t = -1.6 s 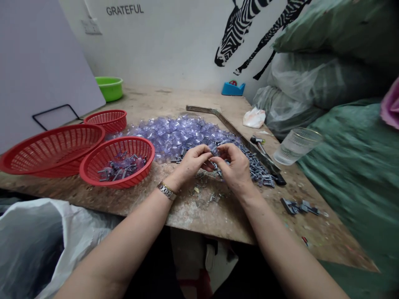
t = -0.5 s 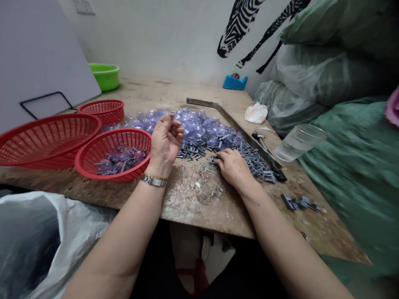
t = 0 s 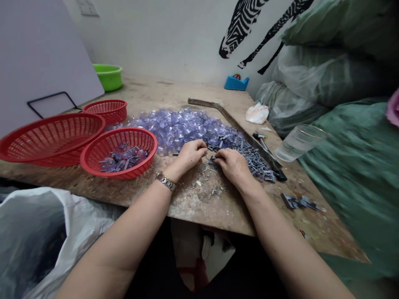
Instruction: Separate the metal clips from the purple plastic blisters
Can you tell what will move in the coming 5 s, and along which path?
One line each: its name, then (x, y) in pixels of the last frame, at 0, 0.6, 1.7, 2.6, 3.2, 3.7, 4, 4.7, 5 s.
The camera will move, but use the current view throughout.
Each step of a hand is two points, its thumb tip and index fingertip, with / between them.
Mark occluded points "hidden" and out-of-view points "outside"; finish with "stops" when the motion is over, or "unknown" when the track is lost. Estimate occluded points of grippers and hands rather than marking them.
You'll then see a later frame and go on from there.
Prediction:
small grey clip: (213, 159) (212, 159) (216, 155) (228, 143) (220, 149) (247, 138) (247, 137) (240, 139) (231, 146)
translucent purple plastic blister: hidden hidden hidden hidden hidden hidden hidden (215, 140) (220, 150)
left hand: (205, 151)/(207, 153) (209, 158)/(210, 161) (212, 152)/(213, 150) (223, 164)/(219, 166) (218, 152)/(214, 158) (224, 146)/(221, 143) (223, 143)/(224, 144) (216, 140)/(214, 141) (221, 145)/(216, 145)
right hand: (216, 159)/(214, 159) (214, 158)/(214, 162) (220, 158)/(218, 153) (228, 148)/(227, 142) (223, 151)/(224, 154) (247, 137)/(247, 140) (247, 137)/(246, 141) (243, 139)/(242, 144) (233, 144)/(235, 149)

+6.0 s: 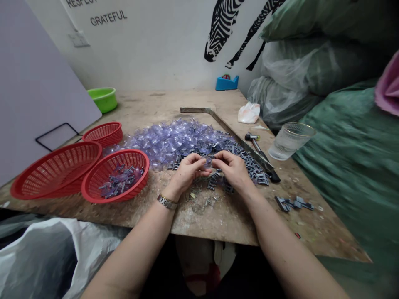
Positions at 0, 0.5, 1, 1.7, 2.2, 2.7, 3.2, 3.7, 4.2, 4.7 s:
translucent purple plastic blister: (208, 164) (208, 165) (207, 161) (199, 157) (206, 166) (208, 161) stops
left hand: (209, 160)/(203, 162) (212, 162)/(205, 164) (215, 165)/(204, 163) (200, 153)/(195, 154) (207, 159)/(202, 161) stops

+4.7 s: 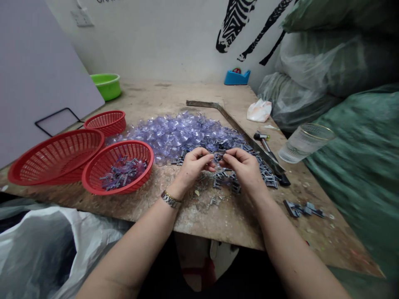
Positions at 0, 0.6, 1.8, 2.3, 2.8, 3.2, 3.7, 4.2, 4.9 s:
small grey clip: (221, 155) (218, 156) (216, 154) (215, 156) (217, 157) (217, 158) (219, 155) (150, 139) hidden
translucent purple plastic blister: (216, 158) (214, 159) (214, 153) (215, 155) (216, 156) (217, 157) (219, 154) (153, 138) hidden
left hand: (216, 156)/(211, 160) (215, 156)/(209, 160) (215, 158)/(212, 162) (215, 158)/(212, 162) (218, 160)/(213, 164) (220, 160)/(214, 164) (218, 160)/(215, 163) (163, 127)/(163, 131) (215, 159)/(213, 162)
right hand: (221, 155)/(224, 157) (219, 158)/(221, 160) (216, 159)/(216, 156) (214, 160)/(213, 158) (218, 161)/(219, 162) (217, 160)/(219, 163) (219, 158)/(220, 153) (226, 156)/(224, 156) (221, 159)/(220, 161)

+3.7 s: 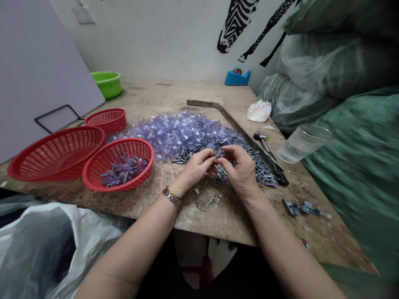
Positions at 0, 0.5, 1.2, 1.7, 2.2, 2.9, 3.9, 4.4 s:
small grey clip: (219, 154) (152, 137) hidden hidden hidden hidden hidden hidden
translucent purple plastic blister: (219, 153) (155, 135) hidden hidden hidden hidden hidden hidden
translucent purple plastic blister: hidden hidden (215, 159) (205, 157) (199, 153) (197, 152) (203, 154) (210, 158)
left hand: (218, 159)/(215, 162) (165, 125)/(164, 129) (215, 158)/(212, 161) (208, 151)/(204, 153) (201, 146)/(198, 150) (200, 144)/(196, 150) (203, 149)/(199, 151) (210, 155)/(206, 157)
right hand: (219, 157)/(220, 152) (226, 155)/(224, 155) (221, 158)/(220, 160) (219, 157)/(215, 157) (210, 160)/(212, 158) (216, 158)/(213, 155) (216, 152)/(217, 155) (215, 159)/(216, 154)

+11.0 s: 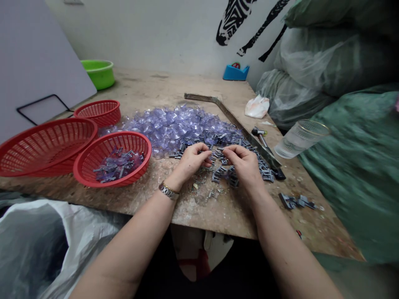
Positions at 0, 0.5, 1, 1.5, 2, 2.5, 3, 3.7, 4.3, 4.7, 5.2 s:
translucent purple plastic blister: (211, 154) (211, 153) (212, 150) (214, 153) (214, 153) (215, 151) (215, 154) (216, 151) stops
left hand: (212, 153)/(209, 155) (212, 154)/(210, 155) (210, 153)/(210, 156) (214, 156)/(211, 156) (216, 155)/(212, 157) (213, 154)/(210, 162) (216, 159)/(210, 166) (215, 154)/(213, 158) (222, 156)/(213, 161) (219, 154)/(215, 157) (216, 155)/(214, 159)
right hand: (223, 150)/(223, 154) (218, 153)/(221, 155) (218, 153)/(222, 156) (218, 154)/(221, 157) (218, 154)/(219, 156) (220, 154)/(220, 158) (220, 158)/(220, 163) (216, 154)/(214, 153) (220, 155)/(219, 159) (220, 153)/(218, 152) (220, 153)/(220, 154)

